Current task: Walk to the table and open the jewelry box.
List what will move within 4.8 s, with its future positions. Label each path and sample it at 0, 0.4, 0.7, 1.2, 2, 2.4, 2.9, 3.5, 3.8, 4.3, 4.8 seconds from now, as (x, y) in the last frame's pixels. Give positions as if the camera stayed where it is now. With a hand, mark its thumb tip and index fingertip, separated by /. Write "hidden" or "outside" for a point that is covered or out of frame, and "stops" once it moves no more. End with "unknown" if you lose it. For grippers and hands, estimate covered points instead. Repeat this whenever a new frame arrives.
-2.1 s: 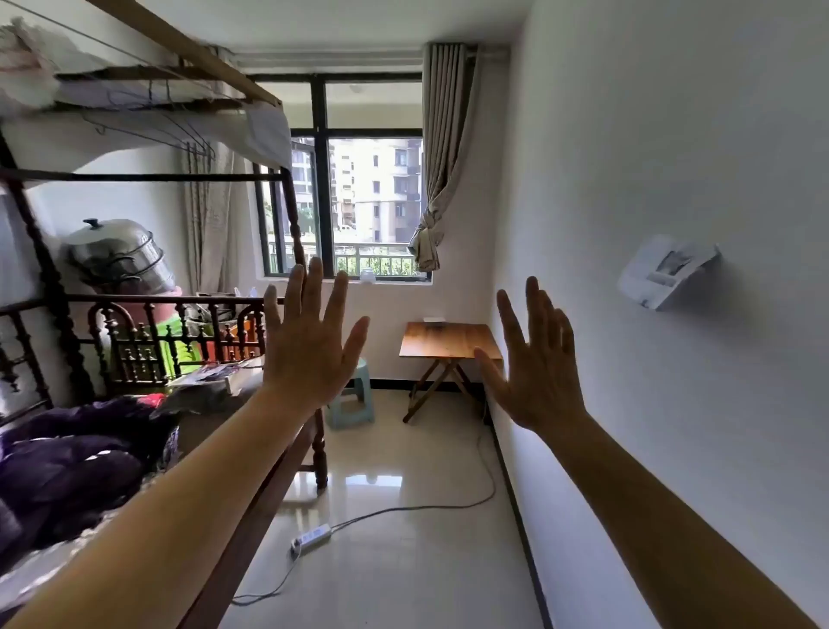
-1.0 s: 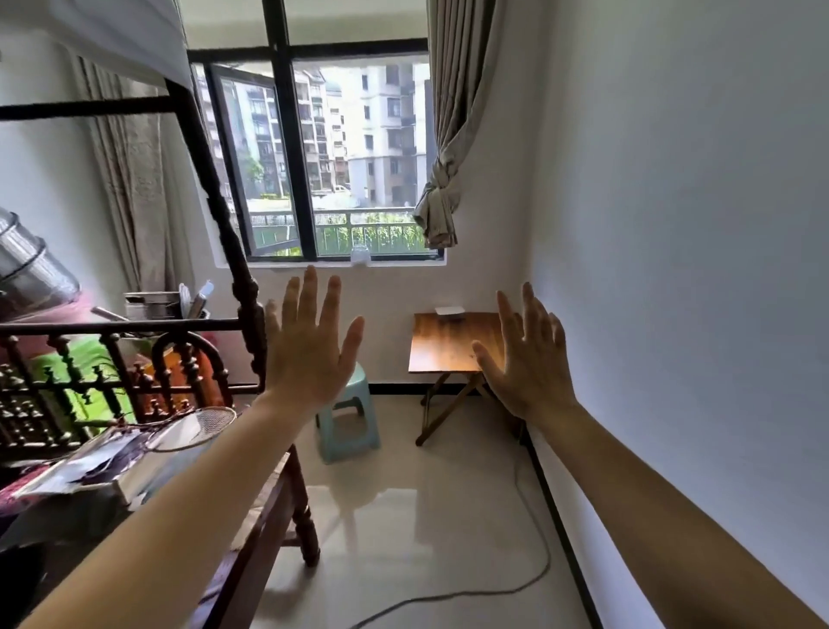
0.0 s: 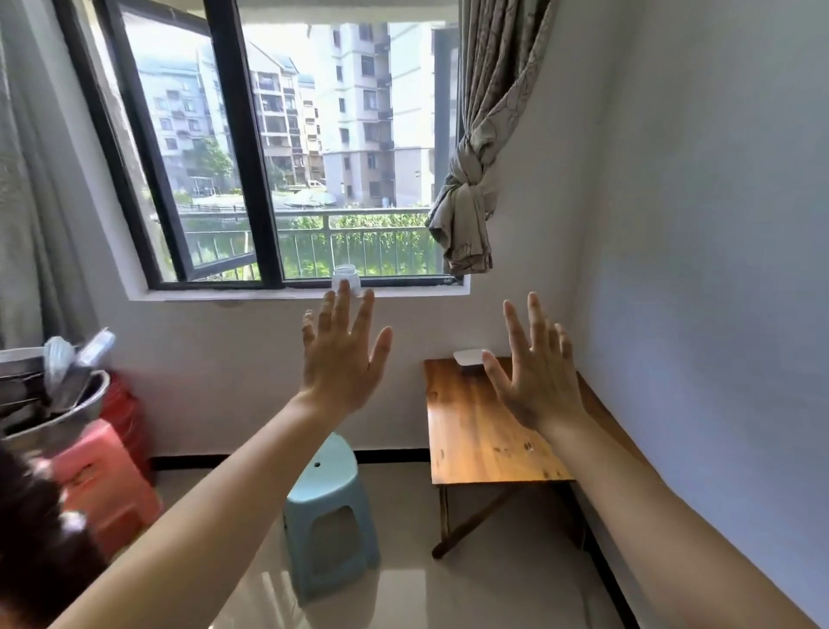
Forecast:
clear plastic jewelry box with white lid: (470, 359) (470, 359) (470, 359) (470, 359) (470, 359) (470, 359) (473, 358) (464, 381) (461, 389) stops
left hand: (386, 329)/(367, 291) (370, 272)/(358, 249) (371, 276)/(363, 261) (442, 292)/(444, 281) (483, 320)/(484, 319) (478, 351)/(479, 346) (463, 358)/(454, 351) (457, 374)/(459, 365) (446, 392)/(461, 378) (447, 389)/(461, 377) (461, 368)/(463, 374)
right hand: (485, 352)/(510, 301) (432, 292)/(447, 259) (428, 291)/(438, 263) (483, 304)/(504, 289) (514, 336)/(533, 331) (499, 367)/(515, 368) (488, 360)/(501, 360) (469, 391)/(486, 397) (463, 399)/(483, 408) stops

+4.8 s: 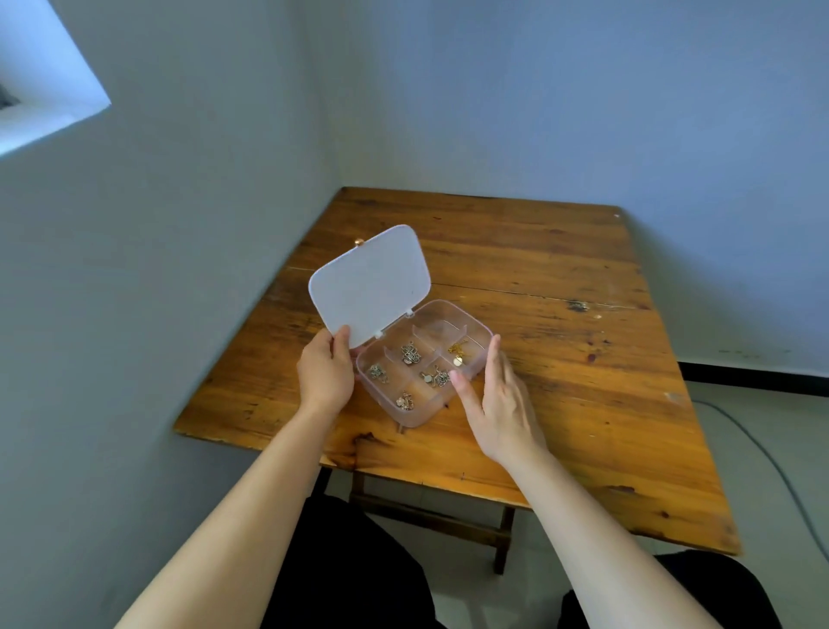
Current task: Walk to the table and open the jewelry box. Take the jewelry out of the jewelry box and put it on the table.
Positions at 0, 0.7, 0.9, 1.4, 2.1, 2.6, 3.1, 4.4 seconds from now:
clear plastic jewelry box with white lid: (422, 361) (396, 354) stops
silver necklace with round pendant: (409, 354) (409, 354) (409, 354) (389, 328) (372, 306) (457, 279) (537, 424) hidden
gold necklace with red pendant: (460, 354) (460, 354) (460, 354) (418, 323) (418, 314) (536, 260) hidden (590, 417)
silver necklace with square pendant: (435, 376) (435, 376) (435, 376) (435, 376) (435, 376) (435, 376) (435, 376) (407, 361)
left hand: (341, 326)/(356, 333) (316, 354)/(269, 345) (335, 330)/(295, 301) (379, 341)/(376, 333) (378, 316)/(382, 310) (453, 278)/(451, 275) (519, 406)/(522, 399) (352, 365)/(353, 357)
right hand: (456, 371)/(498, 331) (440, 343)/(458, 316) (436, 325)/(451, 302) (427, 325)/(425, 318) (420, 304)/(419, 306) (543, 241)/(540, 238) (594, 393)/(587, 392) (430, 347)/(416, 348)

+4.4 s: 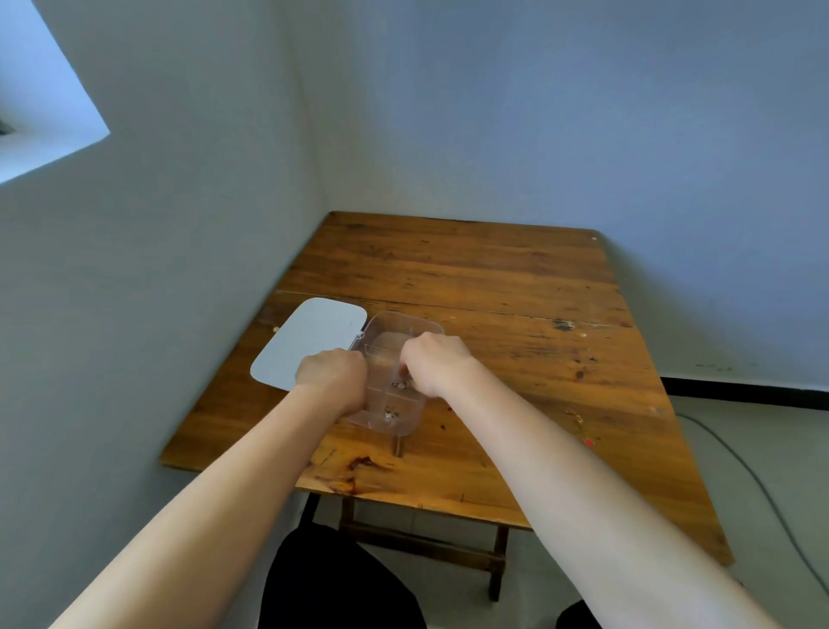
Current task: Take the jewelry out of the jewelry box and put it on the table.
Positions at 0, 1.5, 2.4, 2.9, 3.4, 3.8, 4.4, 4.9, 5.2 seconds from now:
small silver chain necklace: hidden (393, 353) (510, 377) stops
silver necklace with square pendant: (403, 383) (530, 304) (594, 391) stops
rose gold necklace with flower pendant: (391, 416) (391, 416) (391, 416) (391, 416) (391, 414) (401, 402) (419, 382) (565, 329) (564, 328)
left hand: (347, 387)/(348, 380) (399, 324)/(405, 327) (510, 326)/(518, 344) (368, 373)/(368, 376) (350, 403)/(354, 411) (351, 401)/(355, 408) (348, 398)/(349, 409) (461, 358)/(463, 346) (496, 375)/(497, 365)
right hand: (425, 368)/(410, 369) (526, 298)/(518, 300) (602, 344)/(585, 345) (472, 369)/(456, 357) (401, 431)/(394, 413) (390, 437)/(387, 422) (425, 377)/(417, 365) (580, 319)/(573, 307) (578, 319)/(569, 310)

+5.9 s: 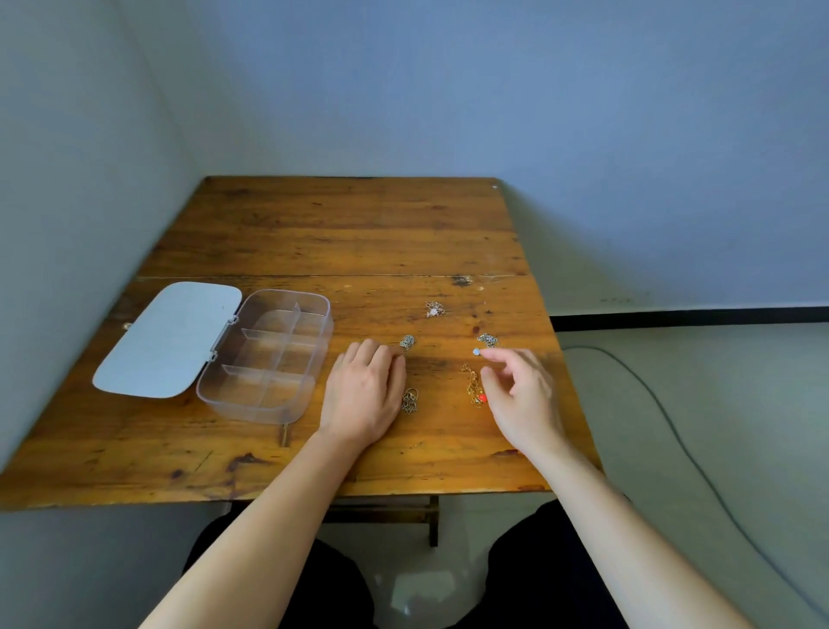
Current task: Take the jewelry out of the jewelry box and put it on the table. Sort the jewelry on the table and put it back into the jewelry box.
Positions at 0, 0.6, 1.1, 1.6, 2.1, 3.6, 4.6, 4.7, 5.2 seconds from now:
silver necklace with round pendant: (409, 401) (408, 394) (395, 390) (310, 345) (182, 291) hidden (259, 360) stops
gold necklace with red pendant: (475, 386) (471, 378) (484, 380) (407, 315) (305, 303) (299, 359) stops
silver necklace with square pendant: (486, 342) (486, 342) (486, 342) (486, 342) (486, 342) (486, 342) (486, 342) (483, 346) (468, 363)
left hand: (396, 360)/(391, 363) (399, 401)/(398, 392) (385, 384)/(385, 381) (286, 318)/(299, 319) (128, 249)/(145, 249) (256, 343)/(257, 360) (405, 362)/(416, 331) (403, 363)/(415, 332) (391, 355)/(400, 351)
right hand: (487, 369)/(481, 353) (476, 391)/(479, 382) (500, 370)/(496, 370) (433, 294)/(421, 295) (322, 280)/(316, 279) (367, 365)/(360, 350) (495, 368)/(483, 328) (497, 371)/(479, 331) (480, 364)/(470, 354)

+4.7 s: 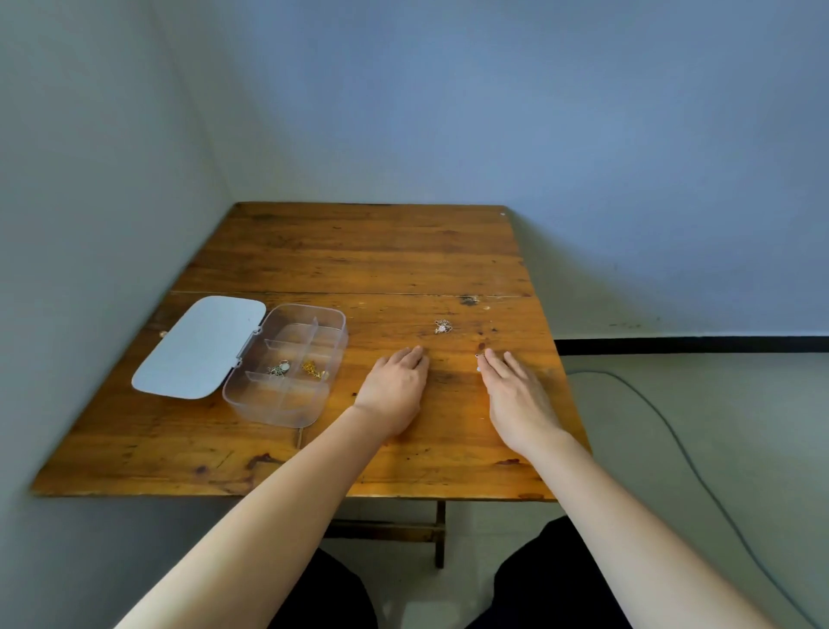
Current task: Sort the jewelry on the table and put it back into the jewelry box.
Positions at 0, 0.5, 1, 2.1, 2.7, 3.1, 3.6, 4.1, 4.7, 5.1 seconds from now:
small silver chain necklace: hidden hidden (307, 305) (268, 408) stops
silver necklace with square pendant: (485, 366) (473, 378) hidden (278, 341) (303, 400) stops
rose gold necklace with flower pendant: (442, 327) (442, 327) (442, 327) (442, 327) (442, 327) (442, 327) (448, 319) (445, 265) (445, 283) (445, 283)
left hand: (411, 375)/(423, 347) (400, 367)/(408, 363) (303, 294)/(307, 283) (236, 399)/(247, 401) (259, 370)/(254, 353) (392, 374)/(391, 343) (407, 327)/(400, 300) (410, 322)/(404, 299) (410, 325)/(402, 302) (361, 314)/(363, 290)
right hand: (500, 386)/(484, 347) (484, 378)/(475, 368) (464, 355)/(456, 336) (280, 312)/(270, 292) (373, 338)/(361, 331) (447, 341)/(444, 314) (457, 287)/(445, 285) (461, 229)/(451, 224) (456, 285)/(461, 265) (428, 323)/(435, 298)

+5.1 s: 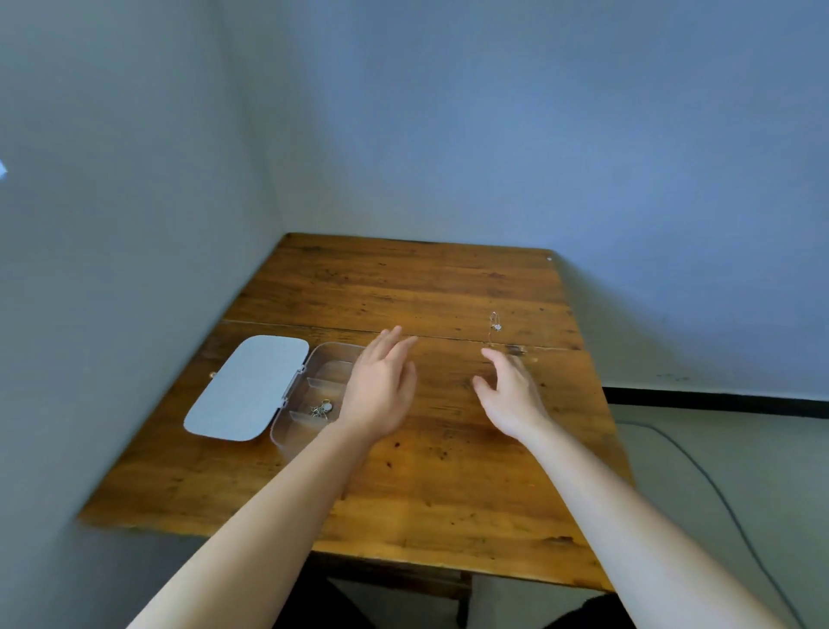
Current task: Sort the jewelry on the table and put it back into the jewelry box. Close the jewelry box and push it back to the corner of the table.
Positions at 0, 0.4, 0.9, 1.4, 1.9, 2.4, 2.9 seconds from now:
clear plastic jewelry box with white lid: (319, 398) (331, 406) (331, 406) (336, 393) (336, 393) (246, 361) (207, 353)
left hand: (410, 364)/(412, 338) (241, 422)/(189, 409) (170, 387)/(177, 388) (352, 433)/(347, 389) (335, 410)/(344, 387) (275, 386)/(256, 350) (237, 375)/(219, 343)
right hand: (475, 375)/(483, 347) (319, 464)/(388, 385) (325, 467)/(382, 393) (326, 464)/(378, 395) (324, 467)/(377, 398) (327, 465)/(371, 404) (325, 463)/(369, 401)

